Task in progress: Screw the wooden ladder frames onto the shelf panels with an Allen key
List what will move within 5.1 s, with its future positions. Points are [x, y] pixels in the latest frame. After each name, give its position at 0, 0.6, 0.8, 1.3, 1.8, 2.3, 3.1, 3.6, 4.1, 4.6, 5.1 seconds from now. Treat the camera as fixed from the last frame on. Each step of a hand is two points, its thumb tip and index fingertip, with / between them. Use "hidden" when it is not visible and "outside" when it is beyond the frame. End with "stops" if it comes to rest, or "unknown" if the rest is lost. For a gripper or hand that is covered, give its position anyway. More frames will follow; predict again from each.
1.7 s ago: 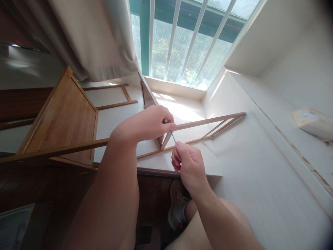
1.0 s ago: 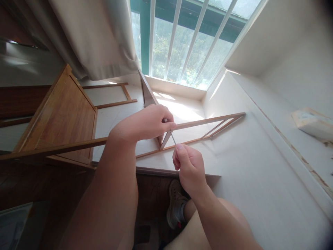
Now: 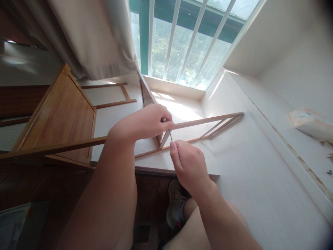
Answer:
right hand: [172, 145]/[175, 159] [177, 141]/[178, 160] [178, 139]/[181, 160] [178, 143]/[181, 164] [177, 141]/[177, 160] [173, 145]/[178, 159] [178, 141]/[181, 159] [178, 142]/[181, 162] [175, 141]/[176, 160] [175, 142]/[178, 161] [177, 141]/[180, 160]

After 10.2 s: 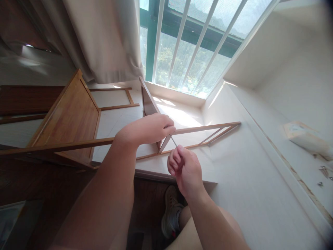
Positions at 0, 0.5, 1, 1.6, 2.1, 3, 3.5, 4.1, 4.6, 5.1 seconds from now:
right hand: [179, 146]/[180, 163] [179, 151]/[185, 169] [178, 148]/[177, 166] [176, 147]/[182, 162] [177, 146]/[183, 163] [177, 146]/[178, 164] [174, 147]/[178, 163] [178, 145]/[182, 162] [177, 148]/[180, 163] [175, 146]/[178, 164]

